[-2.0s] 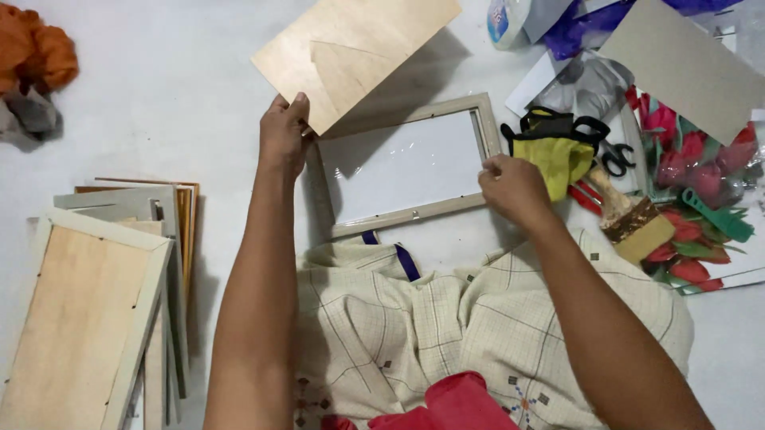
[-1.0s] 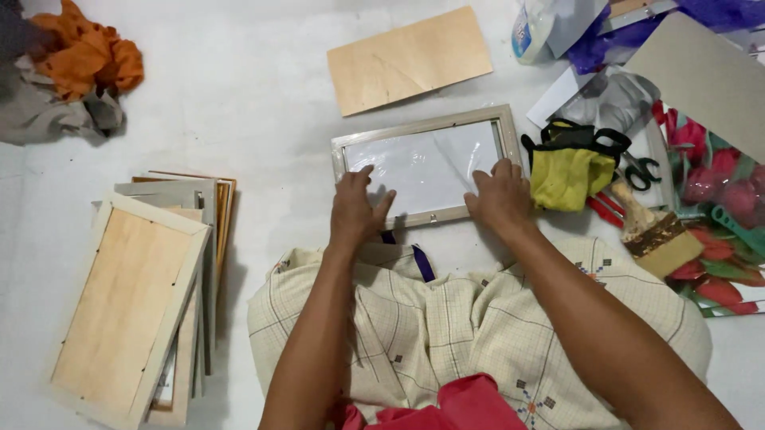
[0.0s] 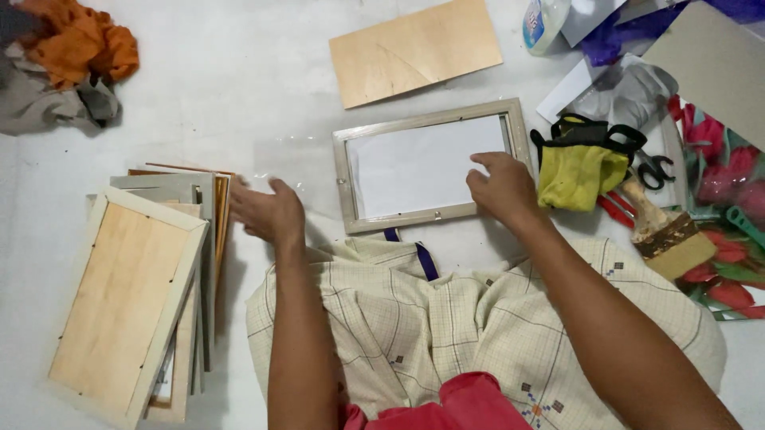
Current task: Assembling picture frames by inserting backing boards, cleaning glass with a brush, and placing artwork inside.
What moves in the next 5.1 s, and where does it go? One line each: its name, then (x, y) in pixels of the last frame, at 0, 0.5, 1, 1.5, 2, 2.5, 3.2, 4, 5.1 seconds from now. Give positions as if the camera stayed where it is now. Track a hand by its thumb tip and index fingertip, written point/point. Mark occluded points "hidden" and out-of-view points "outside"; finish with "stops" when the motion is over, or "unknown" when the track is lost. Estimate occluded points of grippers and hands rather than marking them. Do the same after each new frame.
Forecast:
clear plastic sheet: (317, 177) (294, 168) stops
white paper sheet: (427, 166) (427, 166) (427, 166) (427, 166) (424, 169) (441, 158) (410, 53) stops
wide wooden paintbrush: (665, 236) (665, 236) (665, 236) (665, 236) (665, 236) (665, 236) (665, 236) (671, 219) (342, 174)
left hand: (274, 182)/(242, 179) (371, 191)/(356, 176) (349, 197)/(333, 182) (352, 187)/(327, 169) (380, 193)/(357, 180) (360, 168)/(342, 159) (364, 163)/(347, 152) (367, 167)/(351, 154) (320, 151)/(300, 159)
right hand: (474, 176)/(471, 161) (512, 166)/(522, 157) (517, 167)/(531, 154) (493, 181)/(516, 168) (477, 183)/(507, 170) (522, 153)/(522, 152) (634, 89)/(624, 85) (644, 197)/(670, 187) (367, 158)/(371, 152)

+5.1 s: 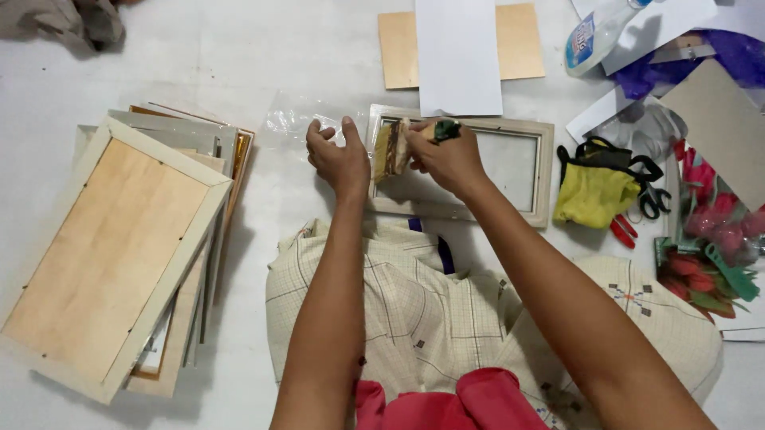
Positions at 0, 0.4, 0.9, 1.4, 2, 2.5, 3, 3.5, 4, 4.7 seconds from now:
wide wooden paintbrush: (404, 146) (435, 143) (471, 142) (531, 160) (546, 152) (419, 168) (507, 146) (568, 137) (535, 127) (545, 143)
left hand: (347, 119)/(318, 121) (351, 118)/(323, 119) (354, 118)/(325, 120) (355, 117)/(326, 118) (353, 115)/(324, 118) (359, 119)/(332, 113) (362, 119)/(333, 113) (365, 119)/(335, 113) (362, 118)/(327, 113) (361, 116)/(326, 112)
right hand: (411, 137)/(411, 134) (448, 127)/(446, 131) (468, 142)/(475, 143) (531, 155)/(533, 147) (540, 146)/(547, 138) (431, 159)/(433, 153) (527, 134)/(528, 136) (574, 128)/(584, 134) (531, 137)/(540, 130) (567, 177)/(548, 149)

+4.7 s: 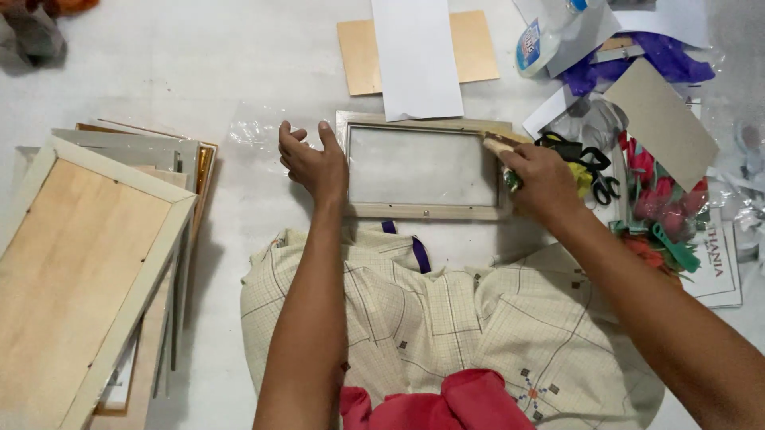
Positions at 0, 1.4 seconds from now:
wide wooden paintbrush: (500, 150) (500, 180)
right hand: (520, 183)/(502, 157) (521, 175)/(516, 167)

